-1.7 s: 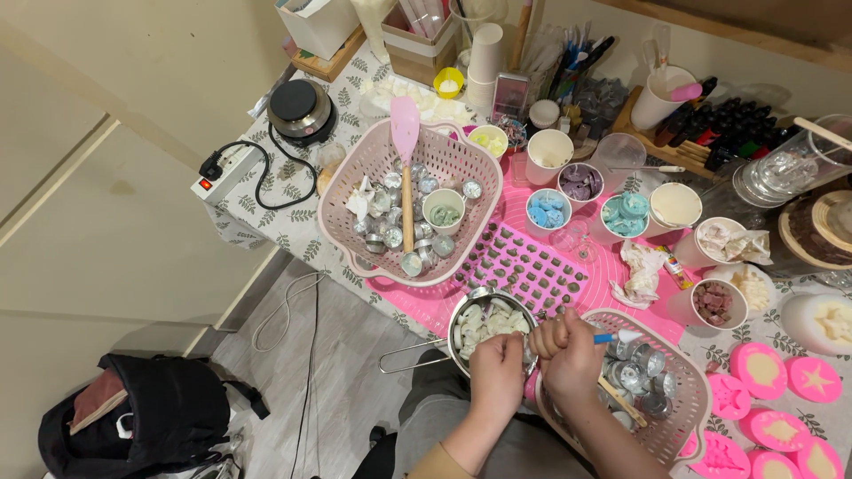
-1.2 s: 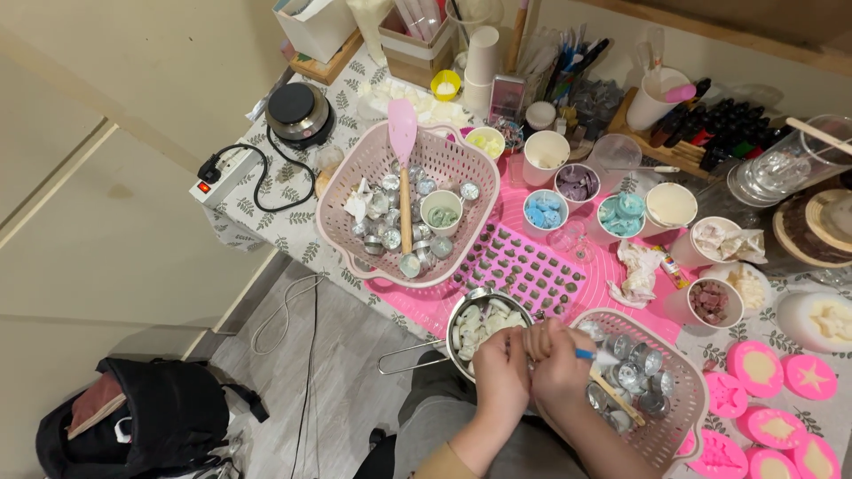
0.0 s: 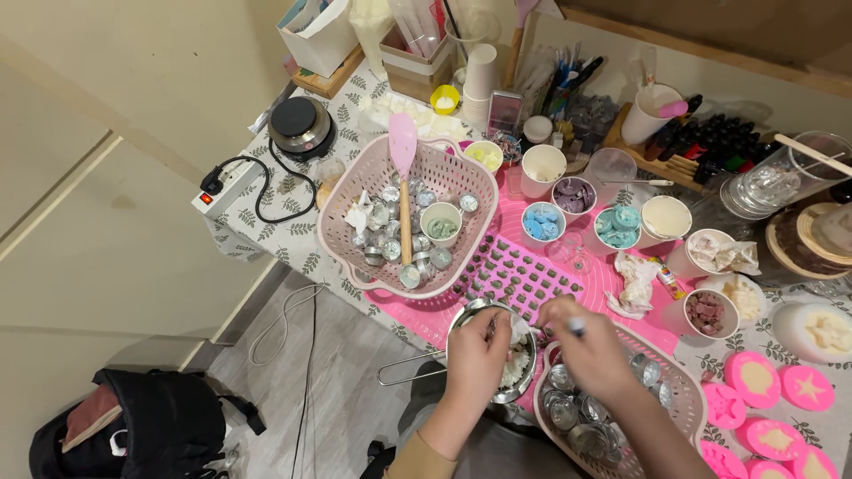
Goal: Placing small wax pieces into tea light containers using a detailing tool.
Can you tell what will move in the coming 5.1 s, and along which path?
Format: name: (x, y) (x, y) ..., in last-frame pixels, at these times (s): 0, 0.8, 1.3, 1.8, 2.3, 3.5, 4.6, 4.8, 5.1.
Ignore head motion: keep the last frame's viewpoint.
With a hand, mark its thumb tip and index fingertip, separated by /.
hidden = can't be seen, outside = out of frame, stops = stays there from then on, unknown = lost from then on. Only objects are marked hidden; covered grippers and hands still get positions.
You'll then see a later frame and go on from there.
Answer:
blue detailing tool with white tips: (572, 323) (575, 324) (605, 324) (609, 326) (606, 330) (619, 173) (641, 184) stops
flat wooden craft stick: (612, 401) (612, 401) (612, 401) (612, 401) (612, 401) (612, 401) (630, 405) (619, 404) (625, 410)
aluminium tea light cup with white wax: (495, 326) (507, 324) (510, 345) (511, 343) (513, 342) (494, 310) (501, 314) (501, 319) (505, 325)
left hand: (507, 315)/(511, 321) (497, 315)/(517, 316) (530, 339)/(533, 344) (529, 332)/(537, 340) (529, 330)/(538, 338) (509, 330)/(504, 297) (518, 330)/(507, 297) (517, 335)/(507, 301) (521, 345)/(509, 308)
right hand: (552, 309)/(546, 325) (552, 316)/(553, 337) (585, 301)/(563, 322) (620, 290)/(598, 317) (616, 296)/(597, 319) (624, 161)/(620, 169) (616, 397)/(623, 389) (611, 411)/(621, 416) (609, 415)/(625, 423)

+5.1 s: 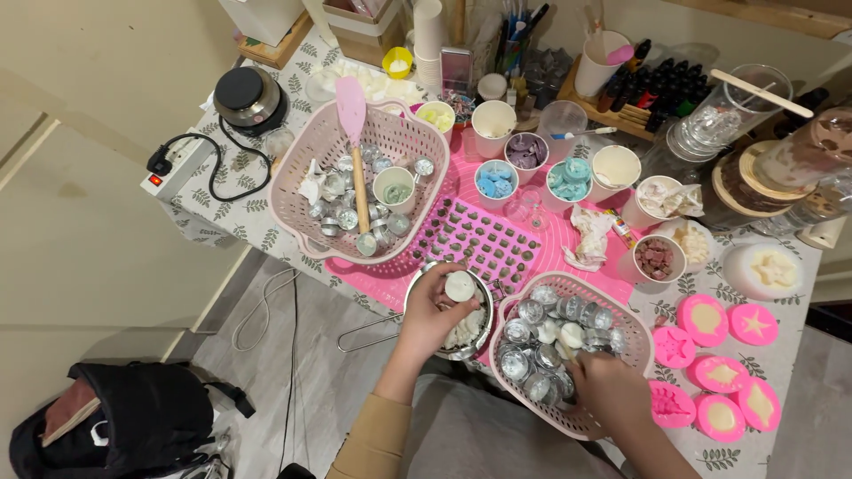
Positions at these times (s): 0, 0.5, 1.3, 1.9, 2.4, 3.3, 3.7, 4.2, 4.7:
flat wooden craft stick: (568, 355) (488, 319) (470, 325) (476, 334) (472, 335) (481, 327) (473, 329) stops
aluminium tea light cup with white wax: (459, 286) (466, 307) (463, 317) (465, 325) (467, 325) (472, 320) (466, 323) (455, 317) (456, 316)
left hand: (475, 304)/(463, 269) (477, 327)/(473, 291) (470, 332)/(470, 306) (471, 337)/(472, 316) (467, 338)/(470, 318) (470, 336)/(474, 316) (473, 332)/(471, 314) (468, 325)/(462, 307) (463, 327)/(460, 303)
right hand: (569, 366)/(585, 372) (513, 336)/(514, 326) (484, 342)/(490, 344) (486, 346)/(484, 346) (485, 348)/(484, 343) (496, 339)/(503, 343) (482, 332)/(494, 358) (474, 323)/(481, 351) (481, 336)/(481, 361)

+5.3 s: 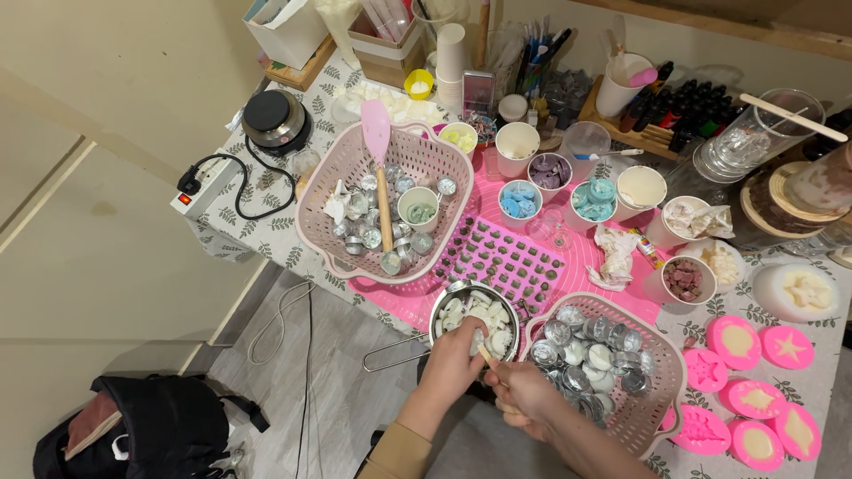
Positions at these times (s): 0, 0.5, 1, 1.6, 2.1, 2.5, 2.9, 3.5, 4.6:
flat wooden craft stick: (487, 357) (483, 354) (487, 348) (491, 341) (513, 338) (501, 335) (493, 343) (490, 346) (492, 329)
aluminium tea light cup with white wax: (477, 342) (475, 346) (473, 342) (459, 323) (462, 327) (468, 328) (475, 331) (480, 338) (479, 322)
left hand: (484, 349)/(480, 329) (489, 354)/(481, 338) (488, 356)/(481, 339) (469, 341)/(468, 314) (473, 347)/(474, 317) (480, 346)/(478, 317) (485, 343)/(483, 316) (474, 352)/(484, 328) (483, 333)/(486, 310)
right hand: (493, 359)/(495, 382) (489, 354)/(493, 381) (488, 351)/(493, 380) (500, 347)/(493, 357) (521, 347)/(525, 339) (504, 346)/(507, 342) (504, 356)/(513, 358) (500, 354)/(502, 377) (501, 334)/(504, 364)

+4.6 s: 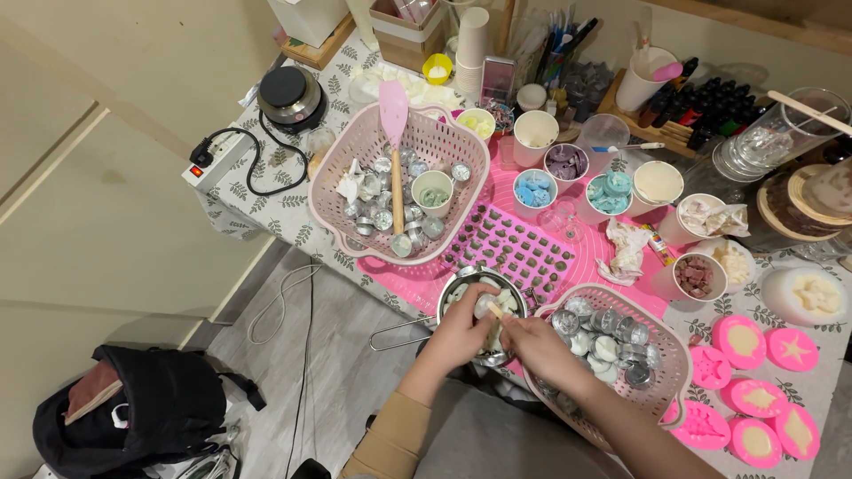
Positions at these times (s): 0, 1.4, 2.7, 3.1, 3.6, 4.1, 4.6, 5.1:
flat wooden craft stick: (498, 314) (495, 335) (502, 330) (497, 333) (491, 338) (490, 341) (494, 328) (501, 327)
aluminium tea light cup with white wax: (486, 306) (487, 326) (485, 320) (482, 322) (480, 324) (486, 326) (487, 329) (470, 310)
left hand: (490, 317)/(494, 295) (484, 325)/(493, 316) (479, 303)/(497, 308) (475, 303)/(490, 310) (475, 299)/(488, 314) (476, 306)/(487, 317) (473, 312)/(486, 315) (454, 294)/(473, 289)
right hand: (506, 319)/(508, 349) (497, 341)/(500, 371) (510, 339)/(506, 351) (506, 339)/(509, 364) (501, 340)/(511, 366) (494, 343)/(499, 376) (498, 331)/(499, 363) (504, 339)/(492, 355)

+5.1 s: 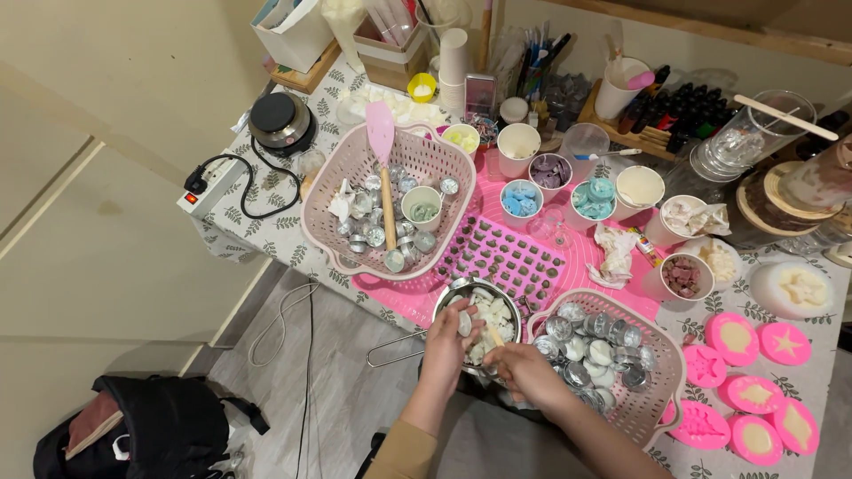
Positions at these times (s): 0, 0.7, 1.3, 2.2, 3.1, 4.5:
left hand: (448, 308)/(467, 303) (466, 315)/(480, 303) (470, 318)/(478, 306) (475, 319)/(481, 310) (476, 330)/(482, 321) (459, 311)/(463, 307)
right hand: (499, 351)/(488, 368) (493, 350)/(496, 373) (496, 348)/(500, 372) (497, 345)/(501, 368) (493, 344)/(491, 369) (509, 333)/(507, 327)

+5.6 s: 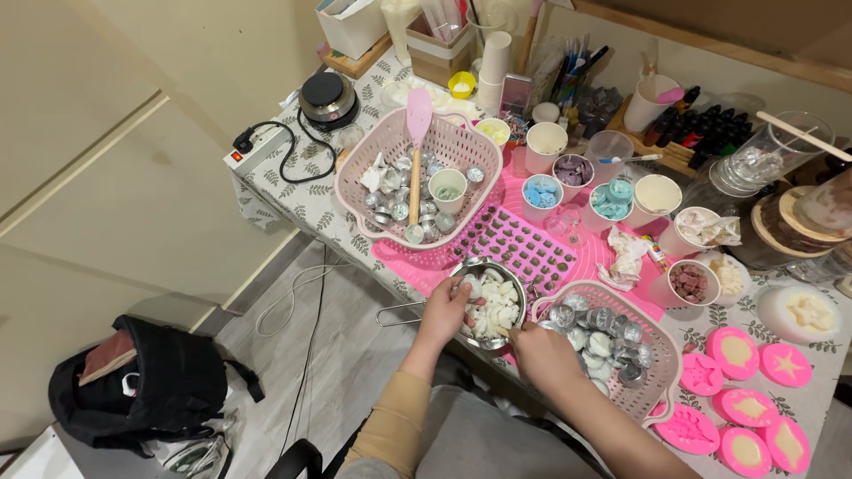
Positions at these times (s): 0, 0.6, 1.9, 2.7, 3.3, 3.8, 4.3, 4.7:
flat wooden craft stick: (513, 333) (514, 275) (588, 328) (527, 307) (506, 335) (500, 335) stops
aluminium tea light cup with white wax: (470, 289) (483, 275) hidden hidden hidden hidden hidden hidden
aluminium tea light cup with white wax: hidden hidden (555, 322) (509, 317) (490, 314) (492, 319) stops
left hand: (470, 284)/(472, 282) (479, 272)/(487, 273) (553, 334)/(552, 299) (497, 316)/(518, 308) (496, 332)/(495, 302) (490, 329)/(500, 305) (488, 332)/(497, 311) (484, 322)/(496, 310)
right hand: (520, 344)/(520, 342) (523, 289)/(510, 295) (591, 366)/(603, 343) (505, 336)/(518, 294) (513, 345)/(509, 368) (509, 345)/(499, 359) (505, 344)/(497, 359) (502, 341)/(496, 361)

